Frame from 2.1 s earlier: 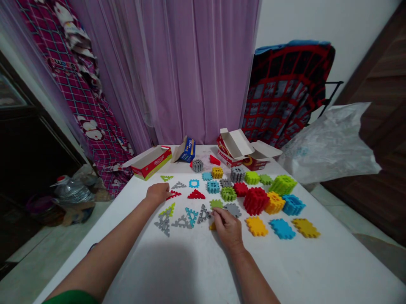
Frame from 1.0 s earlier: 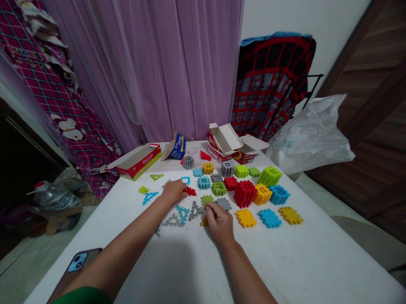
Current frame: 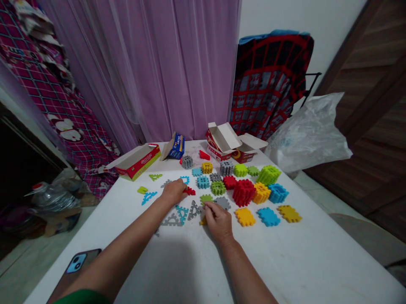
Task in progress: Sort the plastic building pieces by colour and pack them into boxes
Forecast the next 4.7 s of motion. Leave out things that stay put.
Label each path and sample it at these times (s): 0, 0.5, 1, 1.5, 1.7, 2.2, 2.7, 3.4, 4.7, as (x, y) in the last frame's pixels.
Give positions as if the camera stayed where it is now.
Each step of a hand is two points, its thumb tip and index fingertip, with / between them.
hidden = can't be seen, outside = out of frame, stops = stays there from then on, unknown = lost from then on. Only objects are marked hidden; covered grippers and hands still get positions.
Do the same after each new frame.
lime green triangle piece: (158, 211) (158, 211) (160, 206) (163, 198) (169, 197) (169, 200) (163, 198) (167, 201) (170, 201)
lime green triangle piece: (155, 177) (155, 177) (155, 177) (155, 177) (155, 177) (155, 177) (155, 177) (155, 177) (165, 191)
left hand: (186, 193)/(186, 193) (172, 186)/(172, 186) (164, 207)/(159, 206) (166, 190)/(165, 191) (164, 189)/(167, 189) (168, 203)/(170, 198) (164, 201)/(164, 197) (165, 204)/(171, 199) (163, 186)/(165, 188)

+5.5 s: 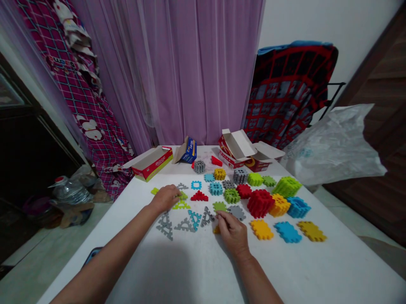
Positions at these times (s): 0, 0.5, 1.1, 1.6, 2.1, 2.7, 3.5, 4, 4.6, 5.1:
blue square frame piece: (196, 185) (196, 185) (196, 185) (196, 185) (196, 184) (204, 195) (220, 221) (221, 231) (286, 209) (302, 200)
left hand: (179, 199)/(181, 198) (180, 208)/(181, 207) (181, 203)/(182, 203) (183, 203)/(183, 200) (194, 190)/(194, 188) (200, 194)/(198, 199) (216, 222)/(211, 215) (218, 220)/(213, 222) (199, 210)/(197, 206) (187, 217)/(185, 210)
right hand: (221, 217)/(215, 213) (220, 217)/(214, 214) (220, 217)/(214, 213) (221, 216)/(214, 212) (222, 215)/(215, 211) (219, 212)/(215, 206) (225, 218)/(220, 209) (225, 241)/(223, 218) (281, 219)/(291, 210) (300, 204)/(310, 203)

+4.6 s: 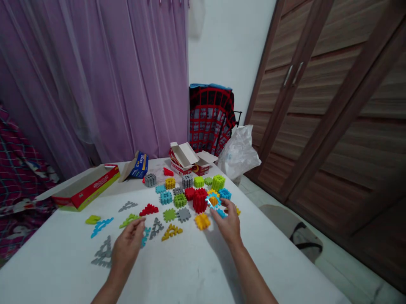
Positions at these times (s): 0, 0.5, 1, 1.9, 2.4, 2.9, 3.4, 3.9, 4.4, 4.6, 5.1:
blue square frame piece: (213, 200) (227, 192) stops
blue triangle piece: (145, 236) (145, 236) (145, 236) (145, 236) (145, 236) (145, 236) (145, 236) (145, 236) (137, 238) (133, 238) (103, 238)
left hand: (144, 223)/(145, 221) (133, 235)/(132, 229) (132, 234)/(130, 230) (132, 234)/(130, 231) (131, 233)/(131, 230) (132, 233)/(131, 230) (126, 233)/(128, 229) (117, 239)/(123, 233) (143, 247)/(146, 234) (142, 242)/(144, 233) (122, 235)/(127, 230)
right hand: (212, 209)/(218, 200) (226, 195)/(232, 192) (225, 196)/(230, 191) (225, 196)/(229, 192) (225, 196)/(230, 192) (233, 191)/(236, 188) (206, 203)/(202, 200) (151, 242)/(155, 236) (159, 225)/(160, 225) (164, 216)/(164, 219) (161, 226)/(160, 225)

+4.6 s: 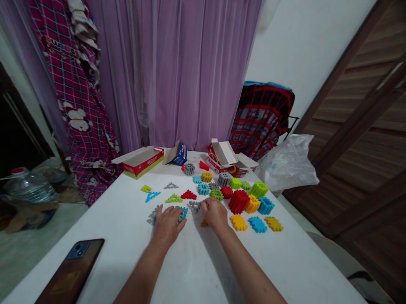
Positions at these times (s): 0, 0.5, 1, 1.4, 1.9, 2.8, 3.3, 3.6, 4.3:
grey triangle piece: (195, 206) (194, 207) (187, 210) (189, 214) hidden hidden hidden hidden hidden
blue triangle piece: (183, 213) (172, 203) (171, 209) stops
grey triangle piece: hidden hidden hidden (159, 214) (171, 216) (183, 213) (186, 211) stops
left hand: (183, 219)/(184, 212) (170, 207)/(172, 205) (162, 206)/(161, 201) (164, 210)/(164, 206) (172, 203)/(170, 204) (183, 209)/(176, 213) (184, 208)/(180, 214) (158, 199)/(158, 203) (139, 200)/(140, 200)
right hand: (204, 203)/(202, 206) (200, 211)/(197, 210) (187, 207)/(194, 205) (194, 214)/(188, 211) (181, 217)/(179, 215) (190, 217)/(189, 211) (191, 213)/(189, 212) (196, 212)/(194, 210) (195, 215)/(192, 213)

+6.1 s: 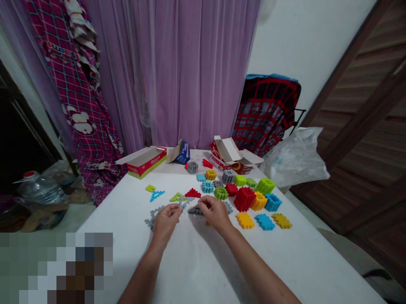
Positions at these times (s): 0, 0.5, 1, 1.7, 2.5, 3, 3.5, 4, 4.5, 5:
grey triangle piece: (186, 203) (200, 205) (194, 210) (194, 210) hidden hidden hidden hidden hidden hidden
grey triangle piece: (156, 214) (156, 214) (156, 214) (156, 214) (166, 204) (183, 206) (187, 216) (198, 207) (195, 209) (195, 209)
left hand: (184, 208)/(181, 207) (172, 203)/(172, 199) (150, 201)/(151, 198) (147, 201)/(148, 197) (169, 204)/(167, 195) (183, 204)/(181, 208) (187, 210)/(184, 216) (174, 202)/(175, 207) (145, 199)/(152, 201) (143, 200)/(150, 201)
right hand: (196, 203)/(195, 206) (204, 203)/(201, 202) (198, 212)/(197, 212) (199, 214)/(197, 212) (191, 208)/(188, 208) (192, 209)/(190, 211) (194, 217)/(191, 214) (204, 210)/(203, 210) (201, 210)/(199, 209) (200, 212)/(199, 211)

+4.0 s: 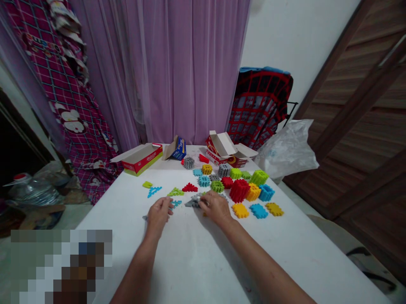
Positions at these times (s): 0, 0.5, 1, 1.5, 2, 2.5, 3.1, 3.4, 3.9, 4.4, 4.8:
grey triangle piece: (151, 220) (151, 220) (151, 220) (152, 221) (160, 228) (168, 206) (172, 208) (174, 212) (194, 199) (191, 202) (190, 202)
left hand: (171, 197)/(172, 202) (142, 195)/(149, 197) (140, 196)/(147, 197) (154, 220)/(150, 216) (161, 233)/(161, 221) (175, 206)/(174, 204) (169, 198)/(174, 199) (175, 204)/(177, 197) (155, 197)/(159, 193) (154, 198)/(158, 194) (148, 197)/(152, 194)
right hand: (200, 203)/(200, 203) (198, 203)/(196, 202) (197, 205)/(196, 205) (198, 203)/(197, 205) (193, 211)/(191, 214) (189, 210)/(185, 210) (177, 211)/(173, 211) (176, 219)/(174, 220) (201, 198)/(203, 202) (197, 202)/(198, 203) (196, 204)/(196, 203)

